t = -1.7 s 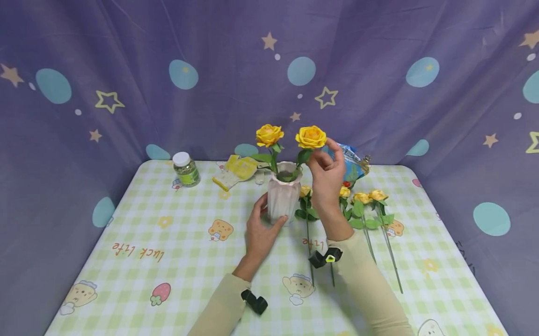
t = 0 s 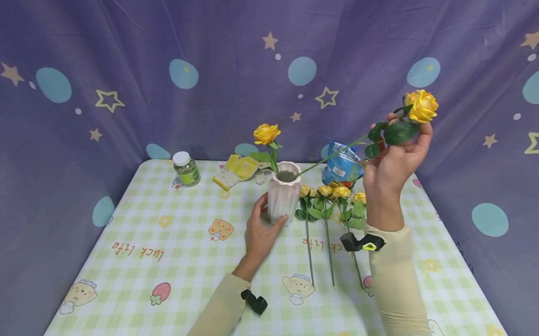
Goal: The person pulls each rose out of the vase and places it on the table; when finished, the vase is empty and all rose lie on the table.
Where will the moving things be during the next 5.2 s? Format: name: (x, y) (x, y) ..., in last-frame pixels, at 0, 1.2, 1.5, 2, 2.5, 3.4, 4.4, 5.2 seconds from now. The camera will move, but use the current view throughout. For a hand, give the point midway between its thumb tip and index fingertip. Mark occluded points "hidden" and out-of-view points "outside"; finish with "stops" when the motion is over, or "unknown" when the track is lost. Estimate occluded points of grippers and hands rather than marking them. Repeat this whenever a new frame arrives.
yellow rose with dark green leaves: (387, 132) (403, 148) (401, 155) (395, 185) (399, 202) (396, 217) stops
right hand: (400, 115) (415, 126) (416, 133) (404, 158) (401, 178) (398, 201) (418, 194) (413, 177)

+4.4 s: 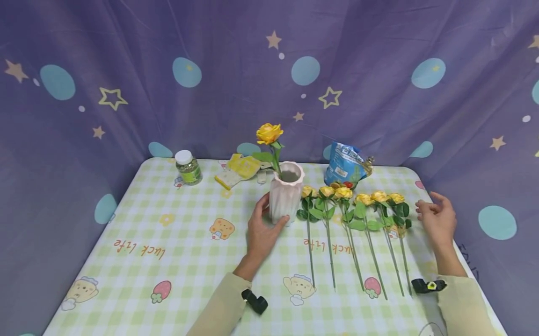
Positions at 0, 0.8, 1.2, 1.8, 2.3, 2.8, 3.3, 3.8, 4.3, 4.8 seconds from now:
right hand: (421, 196) (416, 179) (405, 176) (363, 174) (314, 174) (285, 170) (271, 165) (267, 162) (270, 161) (274, 151)

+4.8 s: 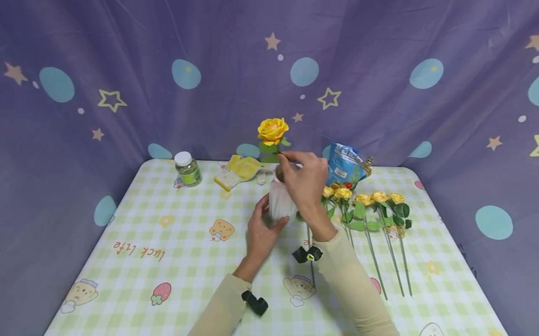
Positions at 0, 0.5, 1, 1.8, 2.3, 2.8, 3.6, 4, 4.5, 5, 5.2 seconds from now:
yellow rose with light green leaves: (274, 149) (295, 134) (329, 125) (384, 117) (410, 126) (394, 146) (413, 182) (425, 196) (420, 210) (420, 217) (420, 218)
right hand: (274, 152) (290, 144) (320, 134) (370, 127) (394, 135) (386, 153) (409, 185) (423, 198) (420, 215) (417, 222) (418, 221)

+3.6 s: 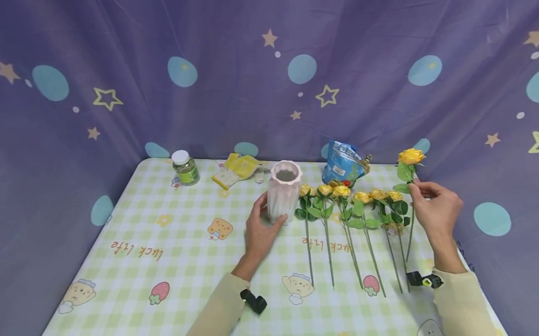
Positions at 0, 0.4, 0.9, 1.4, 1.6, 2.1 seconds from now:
yellow rose with light green leaves: (411, 179) (424, 193) (419, 208) (418, 215) (419, 216) (421, 220)
right hand: (407, 183) (421, 196) (418, 212) (416, 219) (417, 219) (423, 214)

